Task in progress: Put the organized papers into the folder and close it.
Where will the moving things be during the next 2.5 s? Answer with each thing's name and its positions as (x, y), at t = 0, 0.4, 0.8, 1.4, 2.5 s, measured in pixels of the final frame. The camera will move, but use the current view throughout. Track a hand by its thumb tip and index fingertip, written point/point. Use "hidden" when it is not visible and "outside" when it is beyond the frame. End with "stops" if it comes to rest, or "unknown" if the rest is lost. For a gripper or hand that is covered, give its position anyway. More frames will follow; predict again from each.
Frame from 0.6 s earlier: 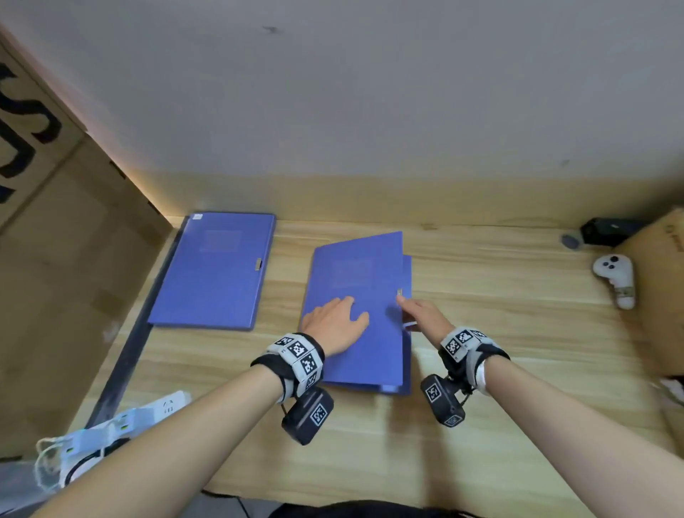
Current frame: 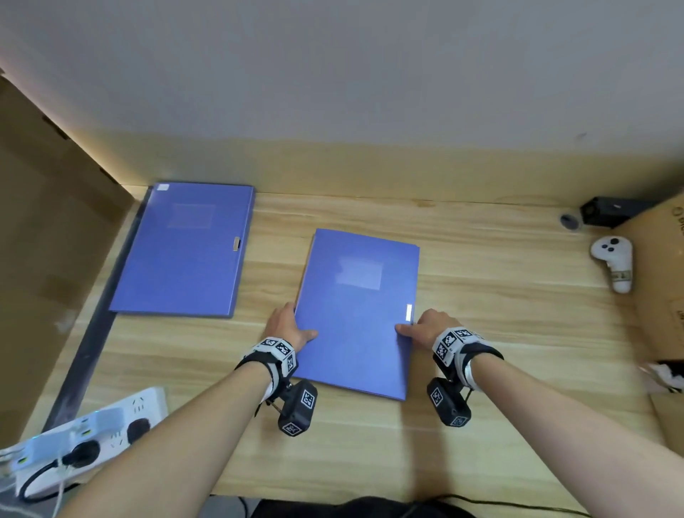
blue plastic folder: (357, 312) (358, 310) (350, 304) (224, 250) (181, 244)
left hand: (317, 332)/(299, 312) (318, 332)/(294, 298) (317, 318)/(291, 294) (178, 253)/(156, 238) (133, 239)/(133, 235)
right hand: (396, 327)/(417, 339) (402, 326)/(414, 322) (400, 310)/(406, 319) (276, 248)/(286, 259) (223, 241)/(236, 255)

